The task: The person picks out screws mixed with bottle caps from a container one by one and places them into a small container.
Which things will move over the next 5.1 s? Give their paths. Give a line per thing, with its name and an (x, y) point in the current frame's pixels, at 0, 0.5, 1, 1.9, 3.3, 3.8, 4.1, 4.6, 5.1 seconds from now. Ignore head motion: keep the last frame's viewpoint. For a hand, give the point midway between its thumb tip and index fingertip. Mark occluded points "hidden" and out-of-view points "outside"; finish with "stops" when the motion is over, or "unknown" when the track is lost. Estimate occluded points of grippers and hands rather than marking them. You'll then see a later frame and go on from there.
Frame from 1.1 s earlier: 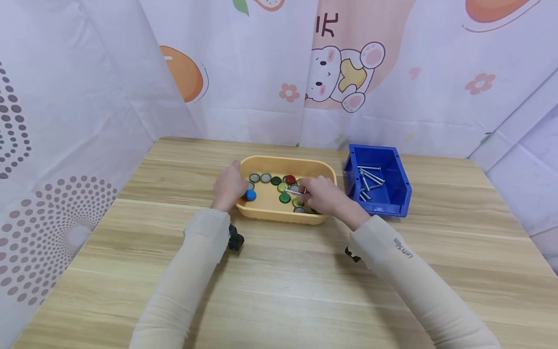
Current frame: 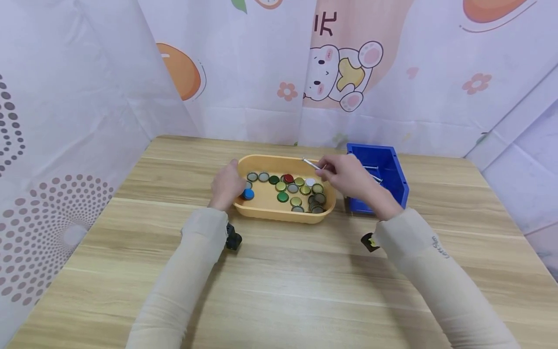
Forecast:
long silver screw: (313, 165) (338, 148) (368, 151) (372, 178) hidden hidden hidden hidden hidden
right hand: (322, 173) (347, 158) (377, 160) (387, 174) (288, 209) (292, 210) (292, 211) stops

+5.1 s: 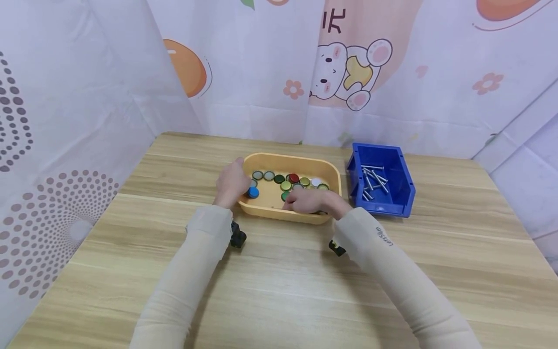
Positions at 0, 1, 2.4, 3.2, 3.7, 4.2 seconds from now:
long silver screw: (281, 208) (286, 206) (303, 176) (336, 159) (359, 152) (369, 163)
right hand: (292, 211) (295, 209) (314, 186) (346, 169) (367, 161) (376, 169)

